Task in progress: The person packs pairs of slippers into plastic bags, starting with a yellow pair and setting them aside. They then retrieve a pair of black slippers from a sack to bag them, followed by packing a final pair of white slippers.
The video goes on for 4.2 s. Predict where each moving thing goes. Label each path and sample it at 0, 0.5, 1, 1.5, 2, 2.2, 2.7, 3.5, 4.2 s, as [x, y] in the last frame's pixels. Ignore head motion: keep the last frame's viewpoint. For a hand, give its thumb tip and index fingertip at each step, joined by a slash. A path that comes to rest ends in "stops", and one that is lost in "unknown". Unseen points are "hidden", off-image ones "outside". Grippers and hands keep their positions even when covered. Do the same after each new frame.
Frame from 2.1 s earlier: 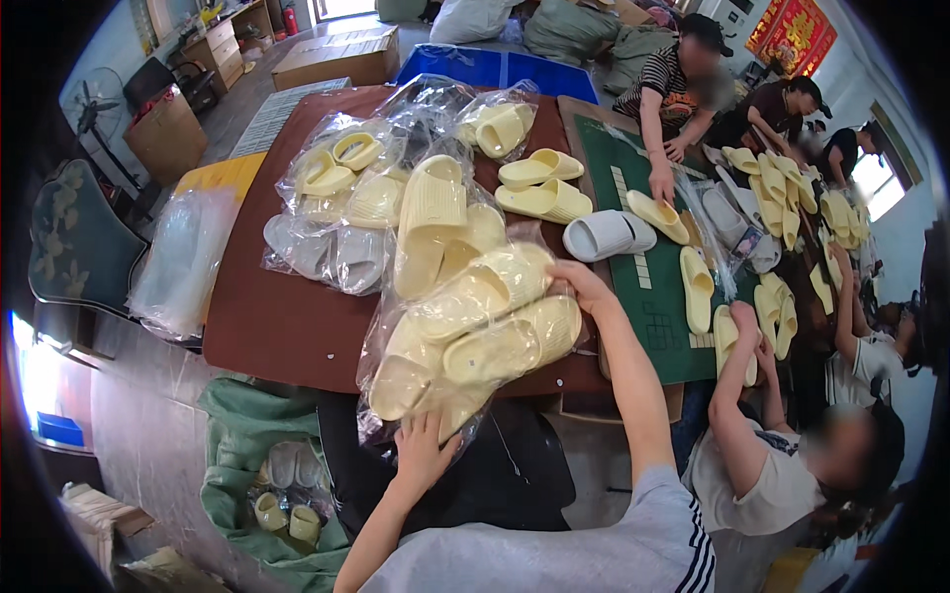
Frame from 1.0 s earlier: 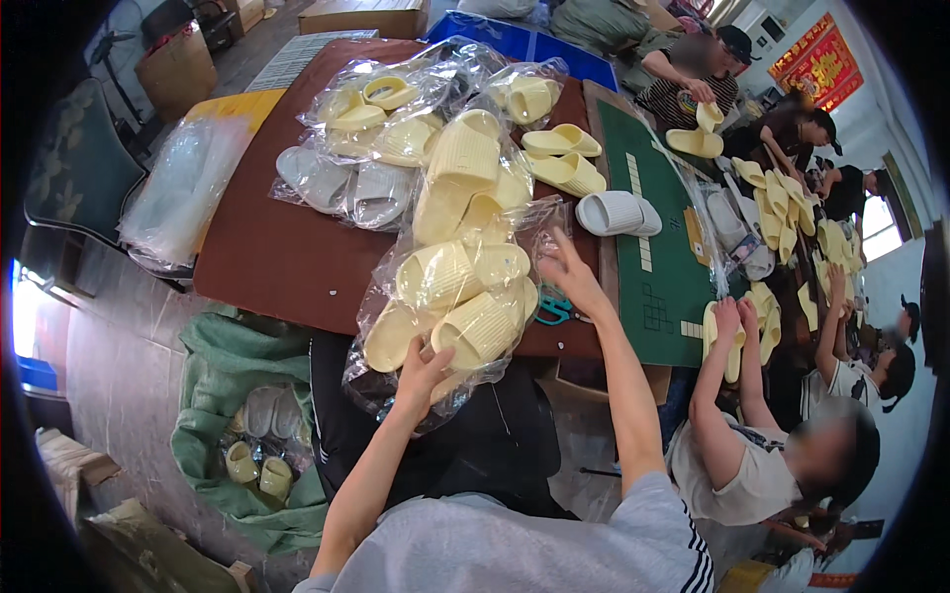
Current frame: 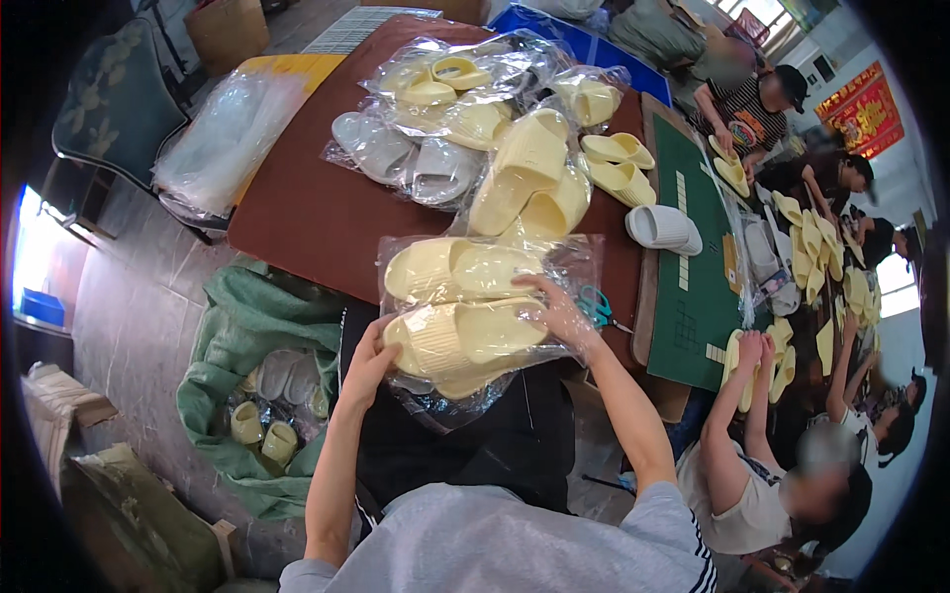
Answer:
pair of yellow slippers: [466, 304] [503, 308] [513, 353] [704, 312] [660, 274] stops
clear plastic bag: [490, 301] [498, 325] [505, 341] [305, 256] [277, 208] [283, 200] [331, 203] [331, 203] [292, 201]
pair of yellow slippers: [463, 385] [463, 385] [463, 385] [463, 385] [463, 385] [463, 385] [483, 323] [646, 323] [646, 323]
clear plastic bag: [450, 403] [450, 403] [450, 403] [450, 403] [450, 403] [450, 403] [503, 326] [631, 165] [388, 241]
left hand: [399, 342]/[396, 320] [384, 374]/[390, 334] [387, 345]/[403, 319] [239, 335]/[220, 302] [260, 288]/[239, 275] [275, 277]/[252, 263] [426, 373]/[422, 346] [419, 316]/[371, 248] [297, 301]/[253, 255]
right hand: [518, 315]/[516, 283] [561, 334]/[565, 320] [573, 368]/[574, 351] [697, 356]/[704, 351] [649, 274]/[673, 274] [587, 268]/[591, 257] [530, 267]/[528, 259] [604, 102]/[623, 105] [421, 305]/[428, 298]

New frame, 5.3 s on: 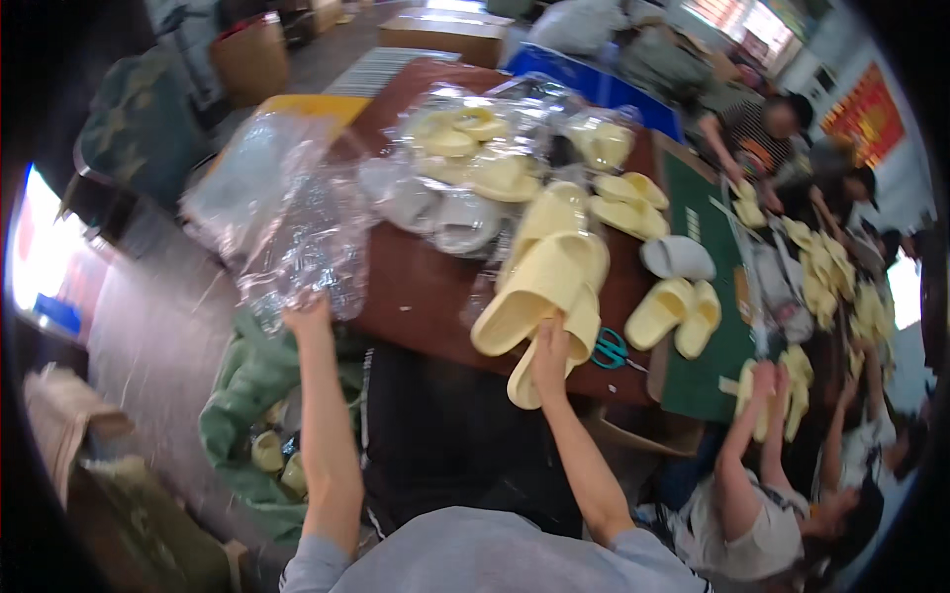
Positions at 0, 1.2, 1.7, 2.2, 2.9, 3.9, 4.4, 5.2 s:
clear plastic bag: [309, 245] [339, 238] [326, 242] [356, 280] [393, 373] [420, 393] stops
pair of yellow slippers: [540, 308] [660, 256] stops
clear plastic bag: [297, 237] [339, 230] [330, 232] [365, 269] [396, 354] [423, 384] [430, 388] [422, 392]
pair of yellow slippers: [552, 219] [552, 219] [552, 219] [552, 219] [552, 219] [552, 219] [552, 219] [570, 278]
clear plastic bag: [527, 245] [527, 245] [527, 245] [527, 245] [527, 245] [527, 245] [527, 245] [566, 276]
left hand: [291, 289]/[300, 273] [287, 297]/[296, 303] [361, 300]/[362, 300] [317, 332]/[316, 322] [311, 391]/[313, 378] [339, 396]/[341, 378] [337, 391]/[348, 381] [329, 410]/[318, 374]
right hand: [554, 325]/[563, 311] [592, 285]/[615, 259] [403, 291]/[403, 272] [396, 354]/[399, 354] [514, 374]/[507, 367] [532, 405]/[527, 387] [489, 313]/[482, 290] [614, 227]/[619, 211]

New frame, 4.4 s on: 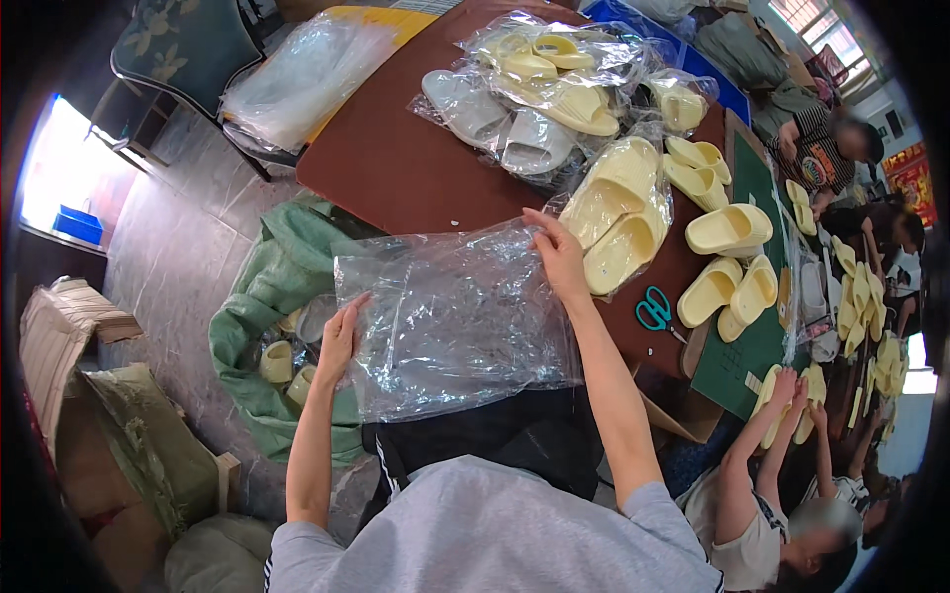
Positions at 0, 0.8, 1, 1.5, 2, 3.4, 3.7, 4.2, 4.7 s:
clear plastic bag: [453, 323] [445, 321] [436, 322] [445, 315] [470, 314] hidden hidden hidden hidden
clear plastic bag: [453, 316] [446, 316] [437, 317] [446, 310] [471, 310] hidden hidden hidden hidden
pair of yellow slippers: [615, 213] [610, 223] [592, 240] [750, 215] [707, 234] stops
clear plastic bag: [609, 216] [606, 222] [591, 238] [785, 200] [864, 176] [485, 310] [483, 314] [489, 317] [489, 326]
left hand: [351, 309]/[365, 299] [340, 329]/[333, 289] [335, 333]/[339, 304] [342, 329]/[348, 300] [370, 333]/[369, 287] [410, 328]/[405, 293] [412, 333]/[402, 296] [420, 324]/[419, 290] [399, 309]/[407, 298]
right hand: [530, 240]/[525, 214] [665, 179]/[671, 164] [641, 190]/[638, 189] [860, 191]/[856, 193] [913, 214]/[916, 212] [391, 270]/[379, 259] [389, 285]/[404, 273] [398, 255]/[402, 247] [507, 240]/[498, 226]

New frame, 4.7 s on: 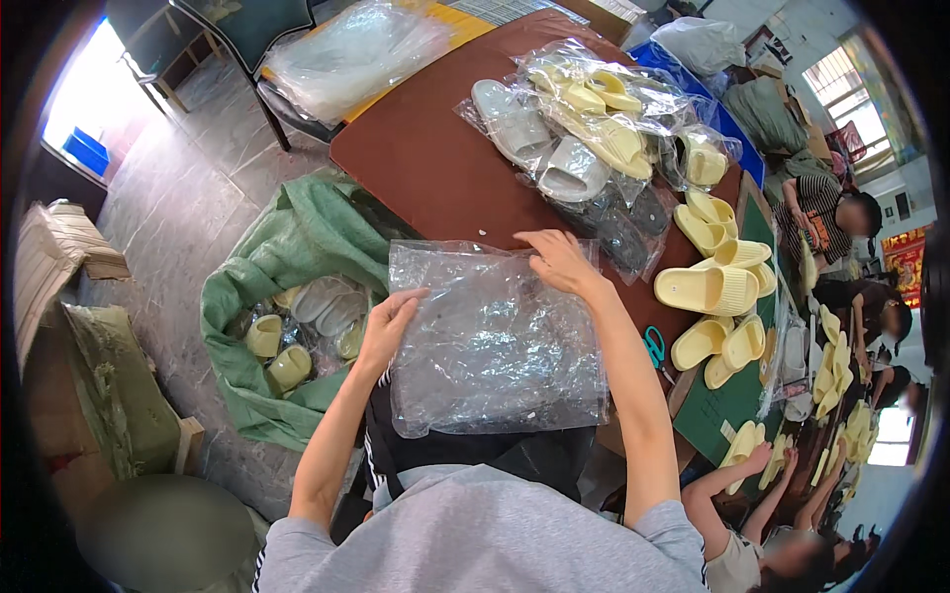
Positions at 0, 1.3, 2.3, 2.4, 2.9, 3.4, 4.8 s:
pair of yellow slippers: [609, 141] [609, 141] [609, 141] [609, 141] [629, 165] [628, 287] [490, 323]
clear plastic bag: [606, 138] [606, 138] [606, 138] [606, 138] [623, 162] [628, 274] [508, 325]
left hand: [416, 305]/[424, 296] [392, 270]/[365, 242] [409, 317]/[408, 283] [412, 318]/[412, 286] [413, 320]/[416, 290] [422, 319]/[430, 304] [408, 303]/[424, 313]
right hand: [532, 259]/[524, 243] [582, 335]/[585, 304] [627, 227]/[632, 211] [645, 183]/[655, 175] [674, 213]/[673, 193] [549, 404]/[550, 341] [606, 313]/[601, 305]

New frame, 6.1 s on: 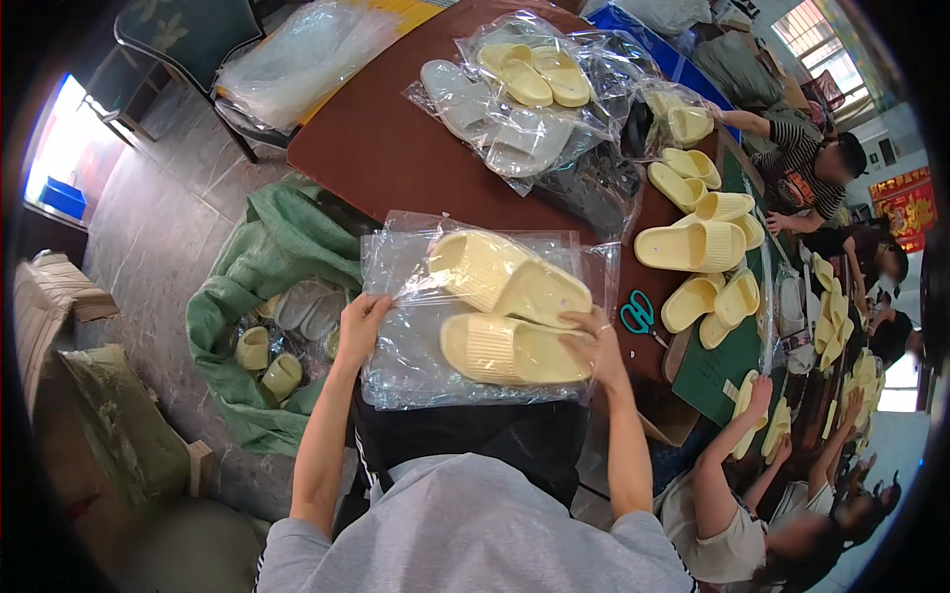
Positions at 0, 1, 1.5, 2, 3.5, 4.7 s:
pair of yellow slippers: [512, 311] [738, 288] stops
clear plastic bag: [493, 308] [476, 311] [471, 313] [473, 312] [419, 273] [417, 293]
pair of white slippers: [494, 122] [494, 122] [494, 122] [494, 122] [524, 312] [550, 311]
clear plastic bag: [491, 126] [491, 126] [491, 126] [491, 126] [513, 318] [558, 318]
left hand: [387, 301]/[391, 304] [371, 293]/[382, 306] [382, 297]/[378, 279] [385, 306]/[393, 281] [415, 332]/[415, 304] [444, 343]/[440, 320]
right hand: [562, 342]/[564, 321] [631, 288]/[643, 264] [500, 306]/[500, 274] [520, 173]/[518, 163] [625, 281]/[618, 266] [671, 267]/[636, 257]

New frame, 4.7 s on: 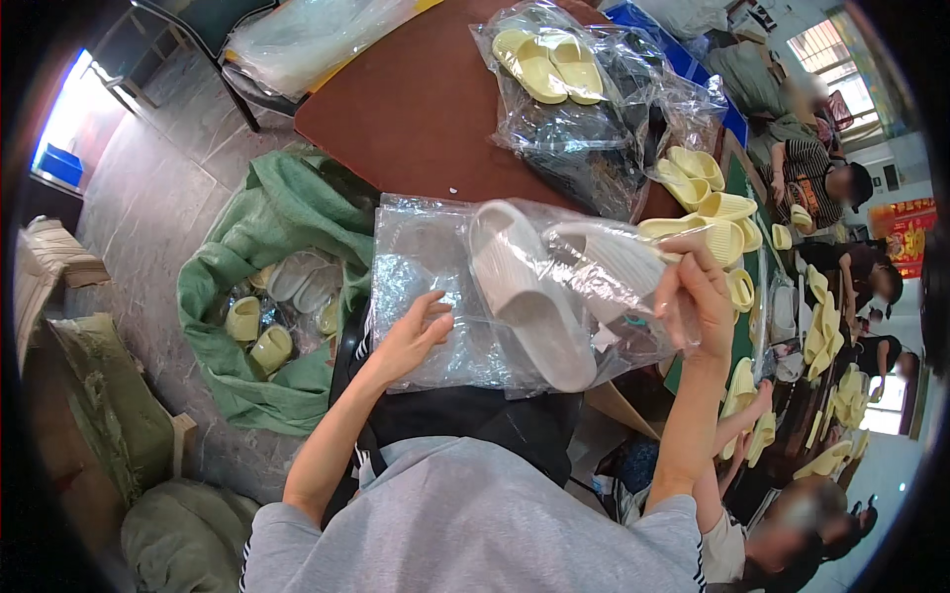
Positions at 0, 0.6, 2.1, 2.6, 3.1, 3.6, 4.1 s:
pair of white slippers: [567, 289] [489, 290] [503, 304] [511, 305] [533, 297] [618, 331] [703, 329]
clear plastic bag: [576, 296] [500, 295] [507, 304] [515, 311] [520, 295] [483, 296] [485, 294]
left hand: [448, 319]/[444, 296] [406, 302]/[391, 266] [431, 297]/[416, 288] [448, 303]/[444, 306] [436, 289]/[433, 293] [377, 290]/[379, 299] [379, 304]/[352, 268]
right hand: [685, 257]/[653, 244] [582, 305]/[574, 281] [527, 352]/[520, 331] [500, 327]/[503, 296] [541, 307]/[545, 281] [614, 340]/[613, 325] [706, 326]/[718, 314]

